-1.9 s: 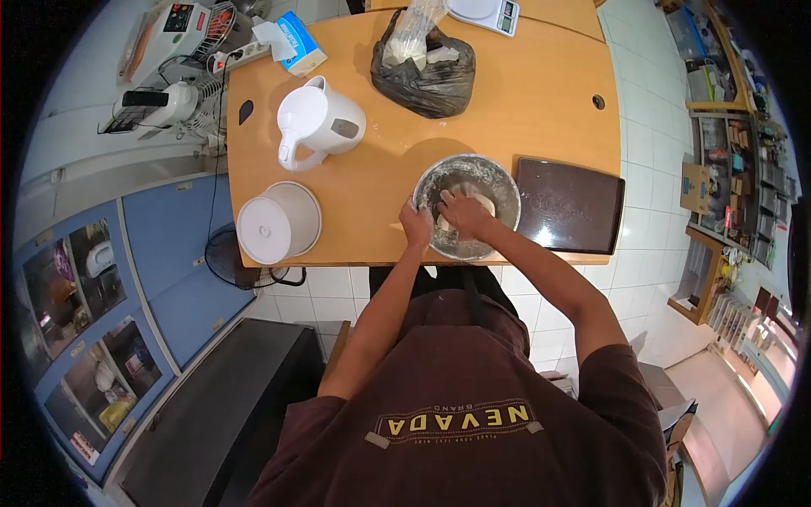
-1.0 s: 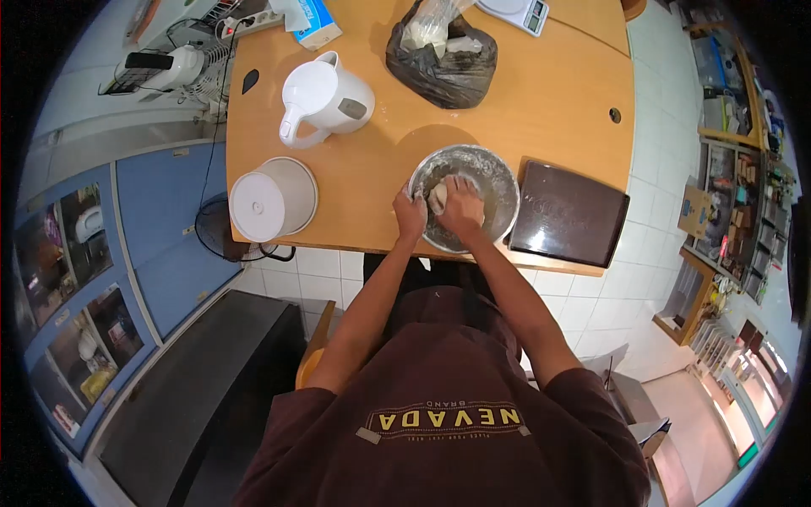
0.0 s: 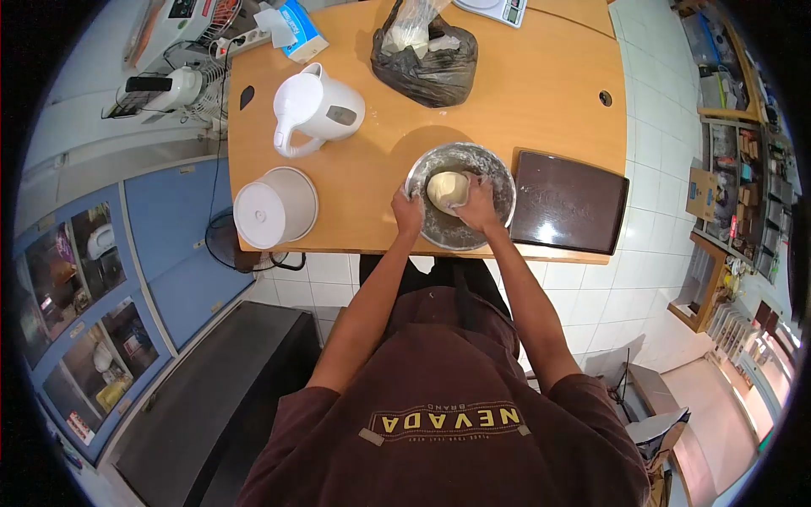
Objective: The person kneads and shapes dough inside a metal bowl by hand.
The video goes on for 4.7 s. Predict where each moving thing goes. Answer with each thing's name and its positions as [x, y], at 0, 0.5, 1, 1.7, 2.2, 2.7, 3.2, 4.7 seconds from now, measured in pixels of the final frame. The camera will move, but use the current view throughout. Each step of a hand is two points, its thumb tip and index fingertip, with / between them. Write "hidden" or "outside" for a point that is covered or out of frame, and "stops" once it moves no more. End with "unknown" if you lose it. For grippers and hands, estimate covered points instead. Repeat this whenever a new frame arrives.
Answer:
ball of pale dough: [447, 190] [451, 203] [448, 204] [459, 201] [454, 203] [458, 204] [458, 210] [455, 198]
left hand: [415, 194]/[412, 177] [415, 191]/[413, 182] [417, 193]/[417, 174] [419, 190]/[420, 175] [422, 189]/[427, 173] [426, 185]/[428, 174] [427, 181]/[431, 171] [424, 189]/[426, 173]
right hand: [449, 204]/[467, 172] [453, 216]/[469, 184] [439, 210]/[449, 182] [433, 181]/[433, 176] [480, 181]/[475, 175] [434, 205]/[437, 192] [431, 209]/[437, 189] [465, 200]/[467, 180]

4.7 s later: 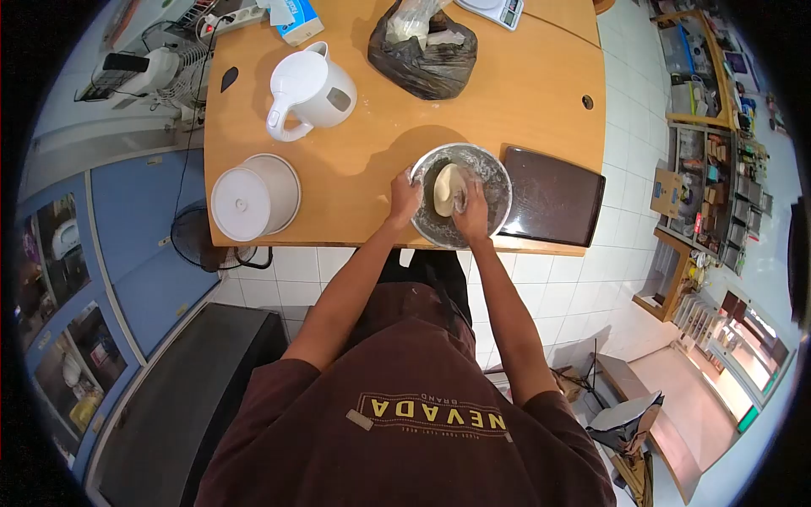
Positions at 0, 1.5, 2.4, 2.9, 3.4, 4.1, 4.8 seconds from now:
left hand: [416, 179]/[418, 164] [418, 182]/[420, 167] [416, 196]/[416, 178] [416, 196]/[418, 171] [420, 189]/[420, 164] stops
right hand: [459, 191]/[462, 171] [442, 184]/[449, 173] [461, 167]/[471, 171] [432, 189]/[440, 172] [453, 195]/[467, 170] [463, 215]/[474, 187] [437, 190]/[460, 166]

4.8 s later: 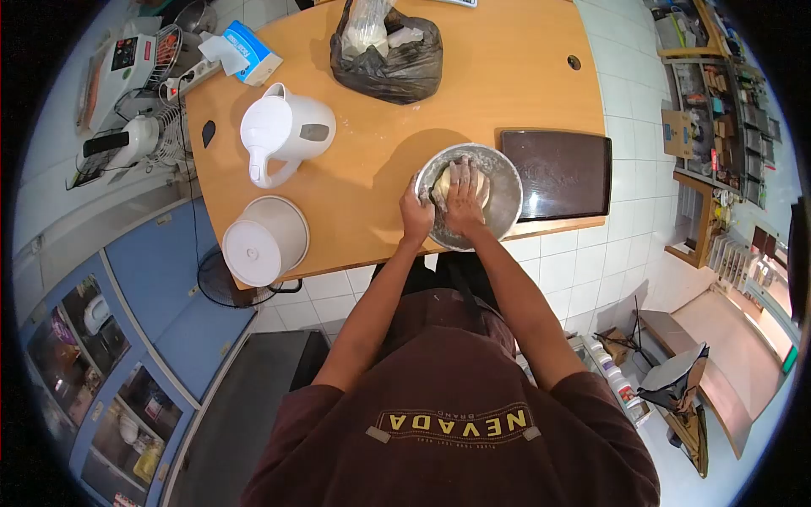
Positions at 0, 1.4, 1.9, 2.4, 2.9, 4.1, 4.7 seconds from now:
metal mixing bowl: [468, 196] [460, 207] [446, 196] [453, 201] [450, 200] [451, 196] [446, 190]
ball of pale dough: [461, 188] [451, 202] [434, 189] stops
left hand: [422, 198]/[417, 172] [414, 213]/[401, 188] [408, 221]/[389, 202] [409, 203]/[395, 176] [413, 216]/[392, 192] [406, 212]/[387, 181] [405, 209]/[379, 180]
right hand: [438, 195]/[455, 165] [459, 223]/[455, 190] [435, 212]/[428, 178] [438, 233]/[430, 194] [447, 230]/[443, 194] [427, 229]/[424, 192] [442, 216]/[438, 183]

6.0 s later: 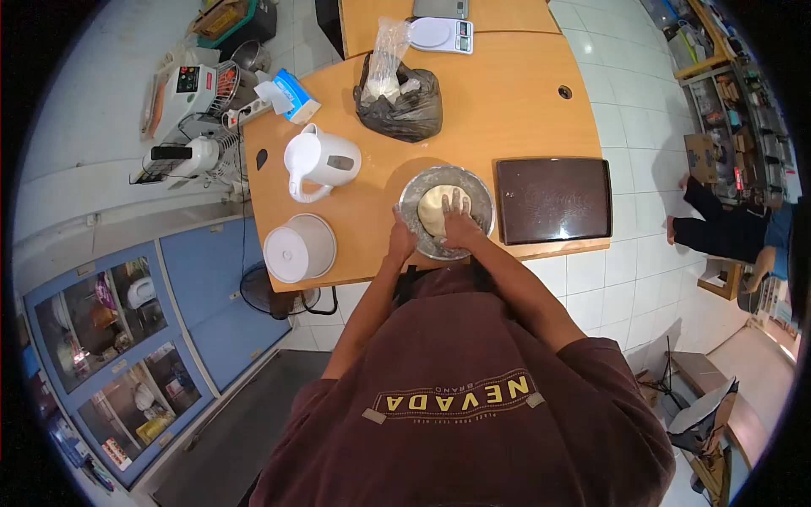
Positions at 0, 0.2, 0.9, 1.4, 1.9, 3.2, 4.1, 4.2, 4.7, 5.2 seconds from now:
left hand: [414, 232]/[389, 204] [417, 236]/[389, 212] [410, 228]/[390, 200] [418, 239]/[402, 219] [416, 232]/[393, 205] [416, 231]/[397, 201] [419, 229]/[395, 198] [420, 230]/[395, 199] [421, 232]/[392, 203] [420, 237]/[393, 211]
right hand: [443, 241]/[444, 198] [446, 230]/[441, 195] [438, 248]/[439, 201] [446, 234]/[438, 208] [433, 238]/[434, 195] [455, 228]/[454, 198] [442, 242]/[434, 207] [441, 245]/[430, 206] [442, 226]/[447, 195] [442, 228]/[444, 193]

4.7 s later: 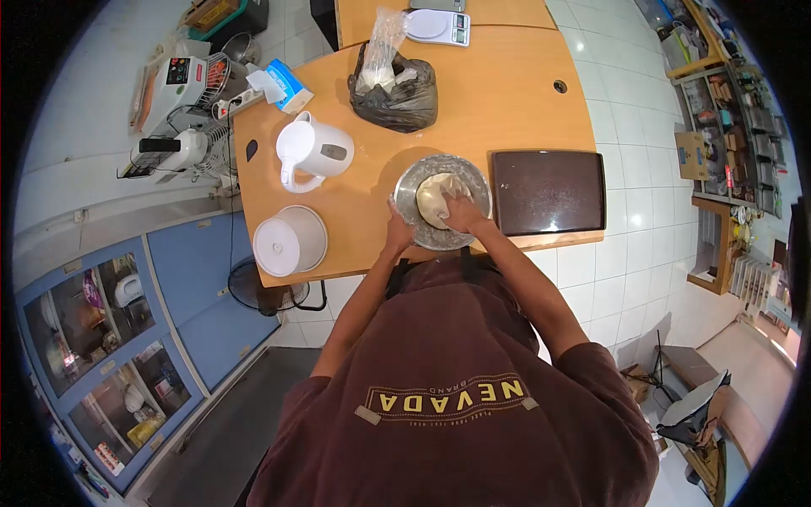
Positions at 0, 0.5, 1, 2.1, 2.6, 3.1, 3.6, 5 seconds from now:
left hand: [415, 223]/[386, 194] [414, 228]/[386, 202] [417, 230]/[385, 207] [403, 228]/[381, 203] [403, 226]/[383, 197] [397, 215]/[388, 181] [401, 229]/[380, 204] [399, 225]/[379, 199]
right hand: [437, 216]/[442, 186] [437, 220]/[438, 184] [442, 232]/[445, 186] [439, 236]/[426, 200] [448, 230]/[429, 213] [433, 235]/[420, 214] [437, 228]/[420, 206] [441, 210]/[438, 179]

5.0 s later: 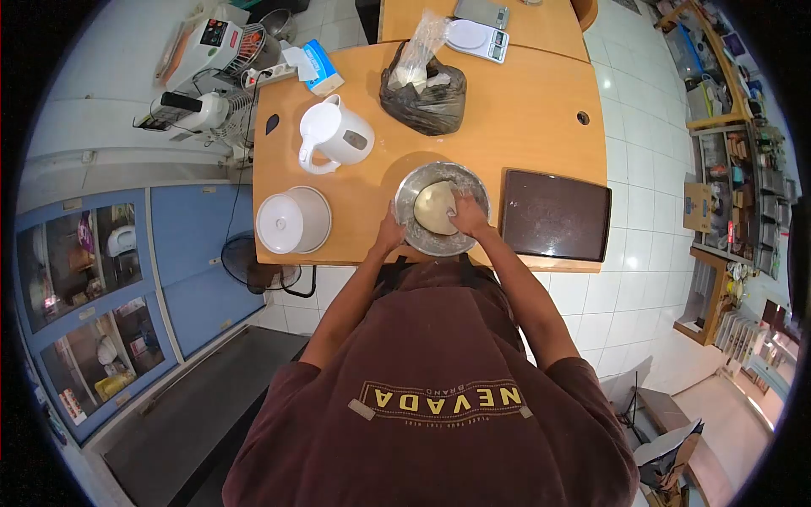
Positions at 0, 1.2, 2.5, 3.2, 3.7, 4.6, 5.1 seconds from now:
ball of pale dough: [437, 207] [432, 225] [435, 220] [434, 215] [441, 220] stops
right hand: [449, 215]/[452, 185] [440, 229]/[439, 205] [435, 241]/[439, 213] [425, 229]/[436, 196] [416, 225]/[439, 197] [429, 241]/[435, 208] [425, 239]/[431, 207]

